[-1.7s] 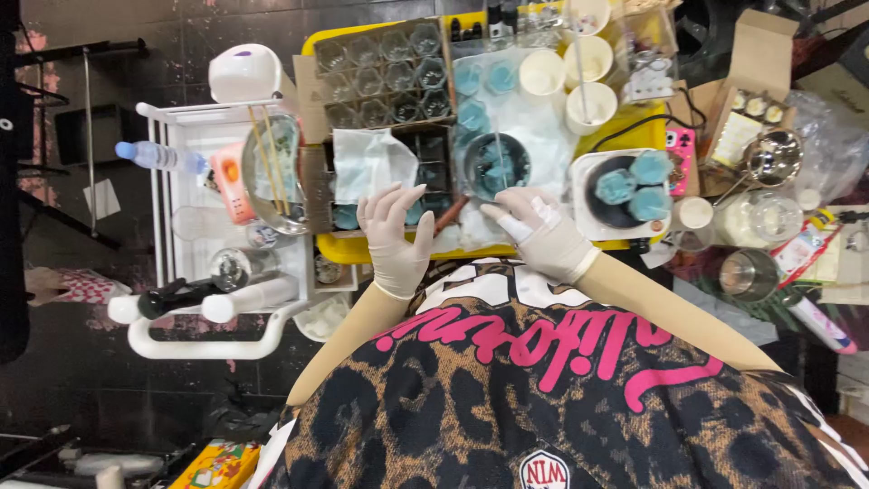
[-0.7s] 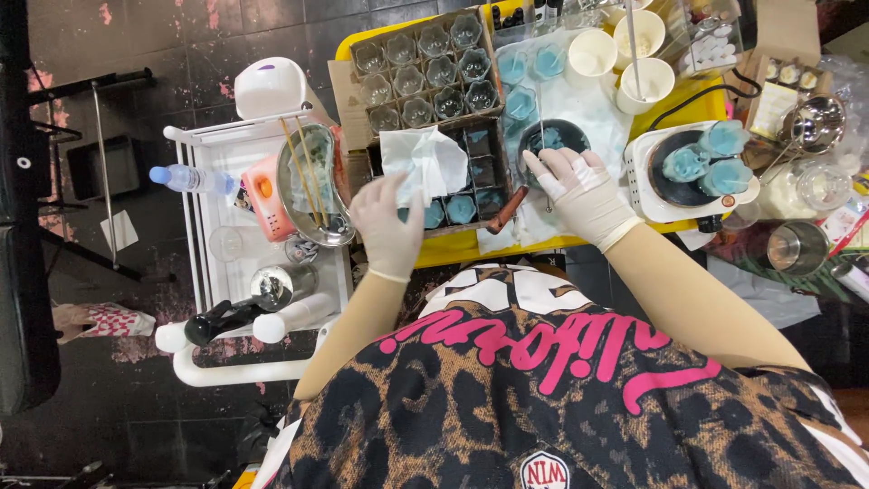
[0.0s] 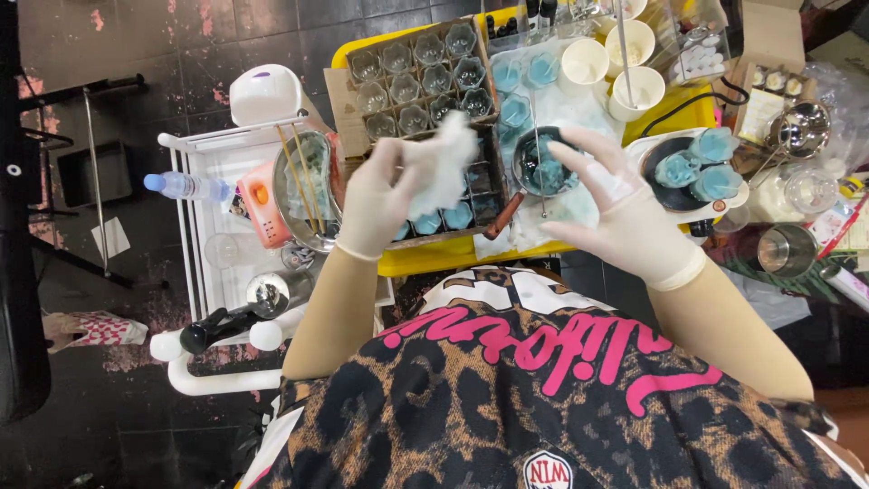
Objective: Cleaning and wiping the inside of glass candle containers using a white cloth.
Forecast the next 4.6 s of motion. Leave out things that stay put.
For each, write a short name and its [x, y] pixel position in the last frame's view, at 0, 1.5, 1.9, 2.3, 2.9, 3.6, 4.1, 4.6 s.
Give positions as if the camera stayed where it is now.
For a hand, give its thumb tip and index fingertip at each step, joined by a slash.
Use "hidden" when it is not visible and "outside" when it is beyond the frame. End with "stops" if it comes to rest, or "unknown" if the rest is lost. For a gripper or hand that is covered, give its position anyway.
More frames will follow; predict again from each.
white cloth: [443, 166] [581, 237] [596, 224] [541, 210] [538, 198] [558, 230] [564, 249] [562, 233]
hexagonal glass with blue wax: hidden [445, 182] [437, 177] [463, 206] [516, 218] [512, 209] [530, 189] [531, 185]
left hand: [420, 167]/[415, 159] [458, 199]/[430, 187] [444, 187]/[424, 176] [451, 218]/[455, 187] [536, 245]/[509, 194] [519, 238]/[505, 185] [537, 215]/[535, 168] [541, 207]/[531, 171]
right hand: [550, 229]/[554, 148] [603, 229]/[592, 203] [614, 219]/[603, 188] [558, 208]/[531, 190] [548, 185]/[511, 188] [584, 184]/[556, 187] [558, 219]/[553, 230] [569, 199]/[541, 174]

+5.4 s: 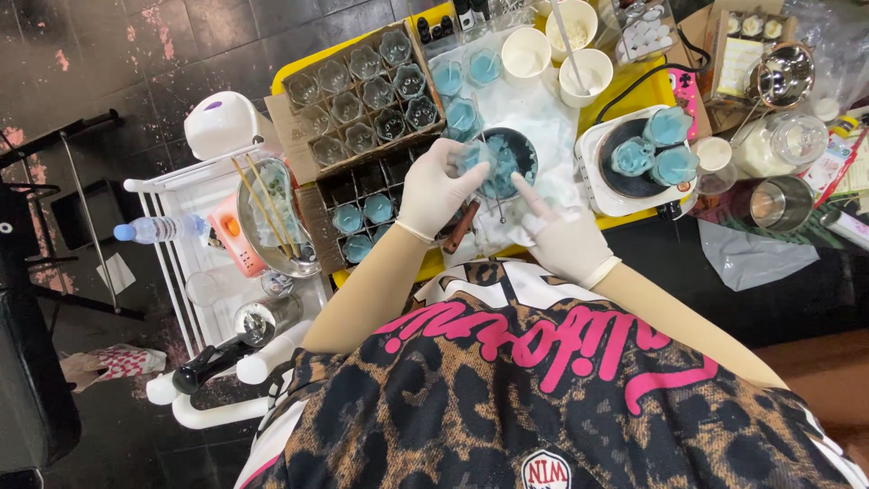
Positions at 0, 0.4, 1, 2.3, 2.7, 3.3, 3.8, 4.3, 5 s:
white cloth: [532, 231] [530, 233] [569, 241] [518, 224] [512, 231] [509, 225] [510, 234] [488, 228] [497, 233]
hexagonal glass with blue wax: [474, 160] [475, 144] [493, 169] [472, 205] [468, 202] [461, 198] [449, 184] [426, 168] [419, 161]
thin metal rod: [494, 177] [494, 177] [494, 177] [494, 177] [494, 177] [494, 177] [494, 177] [494, 177] [416, 168]
left hand: [486, 168]/[470, 155] [482, 144]/[471, 142] [500, 193]/[497, 153] [480, 228]/[464, 180] [483, 223]/[469, 175] [481, 213]/[461, 172] [468, 194]/[441, 161] [444, 177]/[417, 153] [434, 169]/[416, 149]
right hand: [520, 234]/[531, 225] [528, 238]/[538, 235] [572, 195]/[542, 184] [484, 226]/[507, 217] [483, 225]/[499, 217] [483, 226]/[504, 221] [510, 217]/[520, 215] [491, 227]/[493, 218] [506, 234]/[503, 217]

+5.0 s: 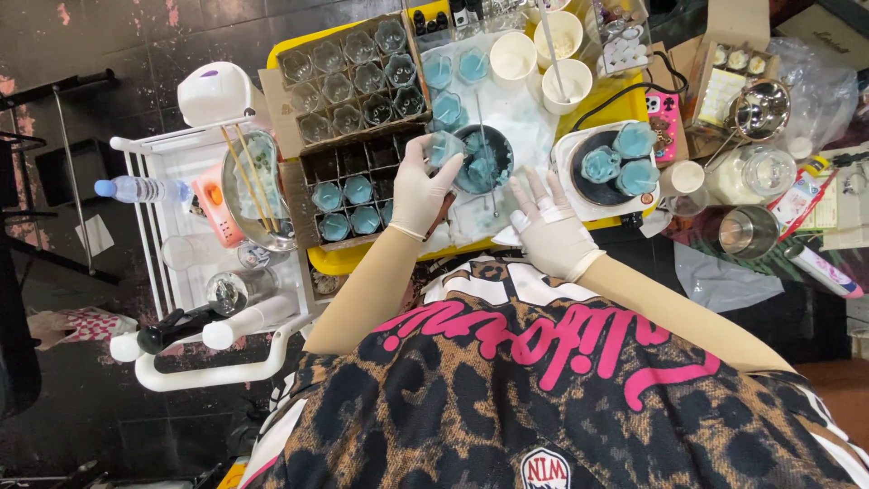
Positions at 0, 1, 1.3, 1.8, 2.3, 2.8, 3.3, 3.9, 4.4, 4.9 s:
white cloth: [512, 232] [514, 207] [520, 197] [535, 219] [526, 201] [531, 215] [521, 233] [567, 198] [567, 200] [533, 206]
hexagonal glass with blue wax: [444, 151] [449, 151] [450, 151] [451, 151] [457, 152] [477, 168] [477, 169] [483, 101] [468, 114] [468, 114]
thin metal rod: [483, 147] [512, 135] [513, 135] [512, 138] [509, 149] stops
left hand: [460, 160]/[441, 138] [464, 160]/[445, 140] [467, 160]/[447, 139] [469, 159]/[447, 138] [473, 163]/[453, 139] [486, 191]/[480, 145] [491, 186]/[479, 146] [498, 119]/[475, 96] [484, 105]/[449, 99] [395, 232]/[363, 218]
right hand: [522, 234]/[520, 217] [528, 217]/[522, 191] [502, 210]/[528, 196] [525, 202]/[517, 195] [520, 210]/[539, 206] [520, 215]/[527, 209] [504, 240]/[518, 226] [570, 200]/[571, 153] [565, 200]/[551, 192] [530, 204]/[520, 193]

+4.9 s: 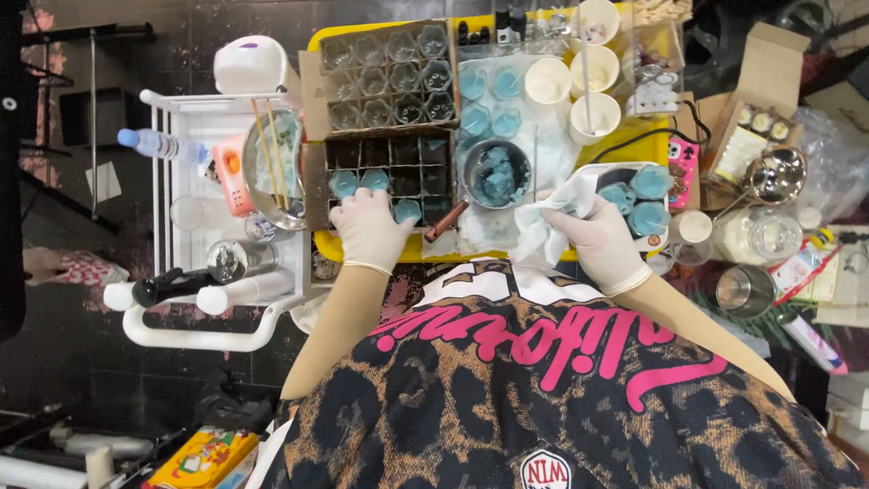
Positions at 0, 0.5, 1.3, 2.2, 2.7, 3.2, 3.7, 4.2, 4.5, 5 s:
white cloth: [554, 217] [519, 224] [530, 225] [515, 235] [556, 198] [547, 255] [537, 256] stops
hexagonal glass with blue wax: [407, 211] [402, 213] [384, 200] [473, 183] [485, 187] [501, 204] [506, 211] [502, 210] [500, 211] [498, 216]
left hand: [410, 222]/[381, 203] [409, 224]/[386, 206] [392, 214]/[364, 200] [469, 207]/[462, 162] [476, 208]/[469, 161] [489, 220]/[493, 188] [497, 234]/[503, 198] [494, 233]/[501, 175] [496, 234]/[501, 187] [496, 237]/[501, 194]
right hand: [551, 214]/[543, 203] [532, 235]/[520, 222] [542, 238]/[531, 221] [531, 241]/[520, 243] [562, 205]/[557, 189] [550, 254]/[534, 258] [544, 256]/[530, 258] [541, 255]/[530, 258] [542, 255]/[536, 257] [541, 249]/[544, 261]

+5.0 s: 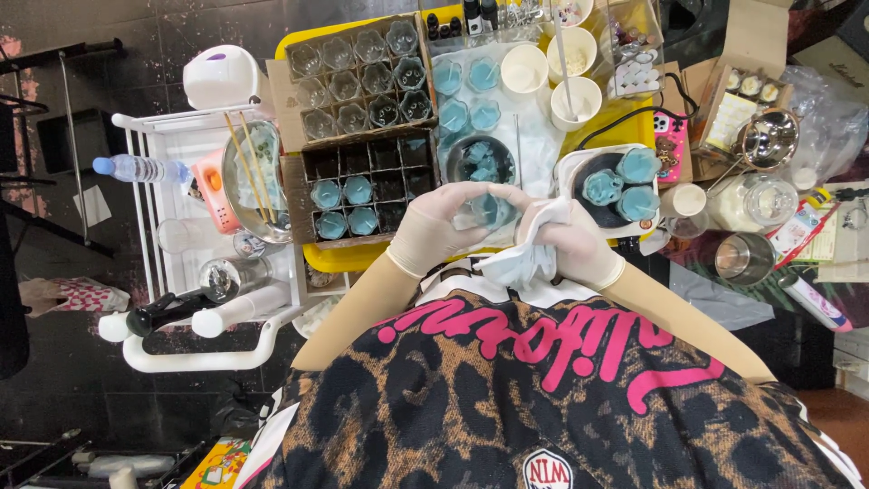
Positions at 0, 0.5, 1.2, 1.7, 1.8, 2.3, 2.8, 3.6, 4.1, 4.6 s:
white cloth: [530, 247] [531, 244] [509, 243] [534, 202] [527, 202] [519, 186] [513, 225] [502, 231] [510, 237] [521, 234]
hexagonal glass with blue wax: [485, 209] [456, 160] [460, 143] [487, 186] [494, 194] [487, 182] [470, 171] [475, 180] stops
left hand: [484, 231]/[485, 187] [465, 181]/[450, 147] [461, 153]/[450, 135] [470, 206]/[482, 171] [478, 214]/[489, 182] [492, 208]/[476, 161] [476, 190]/[458, 149] [491, 198]/[474, 161] [495, 195]/[477, 160] [499, 196]/[482, 160]
right hand: [530, 240]/[534, 251] [540, 235]/[539, 235] [526, 251]/[510, 232] [543, 205]/[531, 185] [528, 209]/[513, 195] [531, 216]/[516, 190] [511, 229]/[501, 233] [518, 224]/[504, 232] [524, 215]/[513, 232] [529, 209]/[526, 224]

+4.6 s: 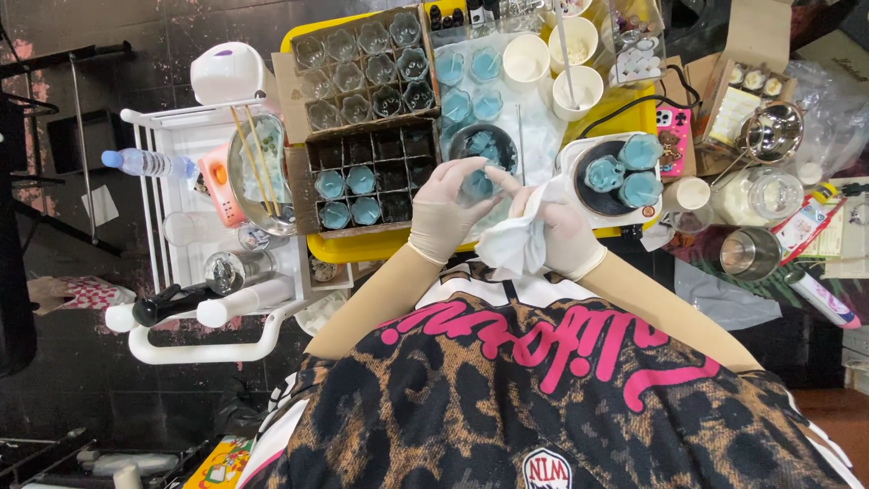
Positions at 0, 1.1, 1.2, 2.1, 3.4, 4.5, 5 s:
white cloth: [519, 235] [506, 245] [511, 246] [493, 240] [529, 215] [495, 193] [538, 187]
hexagonal glass with blue wax: [477, 185] [456, 154] [458, 153] [477, 171] [467, 172] [473, 203] [487, 201]
left hand: [498, 197]/[480, 160] [463, 170]/[449, 136] [464, 169]/[449, 135] [497, 192]/[485, 149] [473, 191]/[462, 146] [490, 224]/[477, 177] [488, 226]/[477, 172]
right hand: [527, 210]/[524, 225] [514, 246]/[515, 244] [526, 250]/[518, 244] [495, 242]/[486, 245] [552, 209]/[537, 200] [513, 229]/[490, 188] [556, 201]/[551, 178]

